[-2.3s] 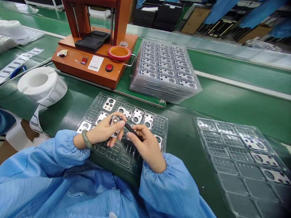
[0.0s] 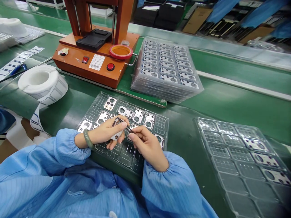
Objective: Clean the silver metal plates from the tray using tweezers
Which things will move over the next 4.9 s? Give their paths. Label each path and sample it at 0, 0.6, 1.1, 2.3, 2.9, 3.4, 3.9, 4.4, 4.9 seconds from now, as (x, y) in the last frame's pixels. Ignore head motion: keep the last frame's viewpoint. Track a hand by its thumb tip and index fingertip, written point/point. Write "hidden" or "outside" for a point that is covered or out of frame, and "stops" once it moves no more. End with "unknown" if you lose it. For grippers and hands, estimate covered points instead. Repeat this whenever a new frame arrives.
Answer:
right hand: (129, 133)/(130, 136) (131, 132)/(127, 141) (128, 135)/(131, 136) (132, 132)/(131, 140) (128, 135)/(128, 131) (133, 132)/(128, 143) (131, 135)/(130, 136) (128, 135)/(127, 135) (133, 129)/(132, 138)

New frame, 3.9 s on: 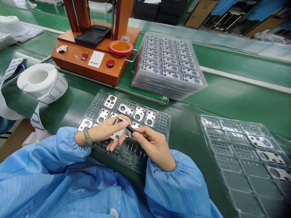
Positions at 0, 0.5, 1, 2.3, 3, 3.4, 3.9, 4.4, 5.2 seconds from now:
silver metal plate with holes: (118, 130) (117, 128) (118, 128) (118, 130) (118, 129) (118, 130) (118, 130) (119, 125) (126, 122)
black tweezers: (130, 128) (128, 130) (130, 129) (131, 130) (134, 124) (133, 128) (132, 131) (140, 123) (135, 128)
left hand: (129, 121)/(130, 123) (128, 119)/(130, 122) (130, 120)/(131, 123) (130, 122)/(133, 125) (130, 123)/(131, 125) (131, 125)/(132, 123) (130, 123)/(133, 124) (129, 125)/(130, 123) (128, 124)/(124, 124)
right hand: (132, 133)/(131, 135) (129, 134)/(128, 133) (134, 127)/(133, 136) (130, 135)/(130, 132) (135, 128)/(133, 134) (131, 132)/(131, 130) (129, 134)/(131, 136) (136, 128)/(138, 130) (129, 131)/(130, 132)

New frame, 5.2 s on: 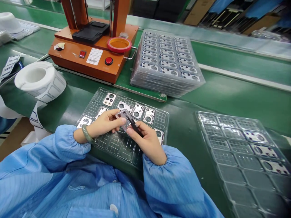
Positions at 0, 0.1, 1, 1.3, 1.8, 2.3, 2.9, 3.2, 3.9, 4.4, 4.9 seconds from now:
silver metal plate with holes: (125, 119) (123, 120) (116, 114) (116, 114) (117, 113) stops
black tweezers: (134, 125) (135, 124) (132, 125) (131, 124) (127, 125) (127, 127) stops
left hand: (127, 121)/(123, 121) (124, 119)/(122, 118) (120, 113)/(118, 111) (120, 112)/(117, 111) (120, 111)/(116, 114) (122, 112)/(117, 115) stops
right hand: (128, 128)/(129, 129) (134, 125)/(131, 124) (132, 127)/(132, 123) (131, 127)/(132, 122) (130, 129)/(128, 125) (129, 129)/(127, 127) (130, 126)/(129, 136) (130, 125)/(123, 138) (129, 129)/(128, 132) (127, 127)/(125, 130) (129, 129)/(129, 136)

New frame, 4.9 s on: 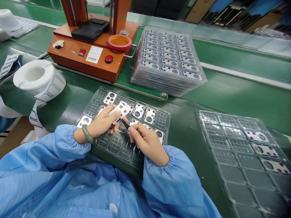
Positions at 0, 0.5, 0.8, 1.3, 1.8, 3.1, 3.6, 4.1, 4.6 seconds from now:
black tweezers: (128, 127) (129, 128) (127, 128) (128, 129) (128, 128) (129, 129) (128, 130) (126, 130) (125, 133)
right hand: (129, 128)/(129, 135) (124, 131)/(127, 131) (128, 129)/(127, 136) (124, 133)/(126, 130) (128, 128)/(128, 137) (125, 132)/(125, 131) (123, 133)/(124, 127) (127, 129)/(124, 139) (125, 131)/(123, 141)

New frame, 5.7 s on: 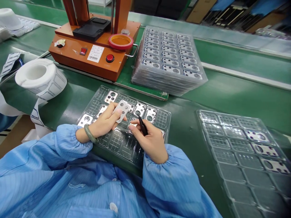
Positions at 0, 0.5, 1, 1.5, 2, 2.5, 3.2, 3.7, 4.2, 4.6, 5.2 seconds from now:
silver metal plate with holes: (121, 111) (126, 117) (126, 118) (123, 119) (122, 117) (123, 111) (127, 114) stops
black tweezers: (142, 125) (131, 128) (126, 126) (120, 126) (121, 127) (146, 123) (139, 125) (136, 123) (134, 124) stops
left hand: (123, 109)/(123, 111) (127, 117)/(126, 121) (126, 120)/(126, 122) (125, 122)/(124, 125) (125, 121)/(123, 122) (126, 114)/(126, 117) (126, 117)/(124, 121) (126, 120)/(125, 119) (126, 121)/(125, 122) stops
right hand: (130, 126)/(130, 125) (127, 128)/(123, 126) (126, 128)/(124, 126) (121, 131)/(121, 127) (119, 131)/(122, 127) (136, 118)/(136, 124) (131, 123)/(128, 125) (129, 124)/(128, 126) (129, 126)/(128, 127) (129, 125)/(127, 126) (129, 127)/(128, 129)

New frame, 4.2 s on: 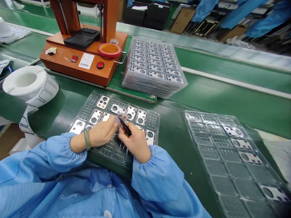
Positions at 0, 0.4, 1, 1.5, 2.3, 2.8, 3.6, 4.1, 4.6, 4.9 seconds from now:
silver metal plate with holes: (121, 121) (119, 120) (119, 119) (119, 120) (116, 114) (111, 112) (110, 111) (112, 112) (109, 112) (104, 111)
black tweezers: (125, 127) (126, 127) (124, 127) (127, 128) (128, 122) (122, 127) (123, 127) (123, 127) (122, 127) (135, 126)
left hand: (117, 124)/(116, 125) (117, 124)/(116, 125) (117, 124)/(116, 125) (117, 123)/(115, 125) (115, 119)/(113, 122) (112, 115)/(110, 119) (111, 115)/(109, 117) (111, 117)/(110, 116) (109, 116)/(108, 116) (105, 115)/(104, 116)
right hand: (121, 129)/(120, 130) (120, 128)/(118, 129) (120, 129)/(120, 132) (120, 129)/(119, 130) (126, 126)/(122, 126) (121, 128)/(120, 130) (120, 128)/(119, 129) (120, 127)/(119, 129) (119, 127)/(117, 128) (127, 124)/(125, 126)

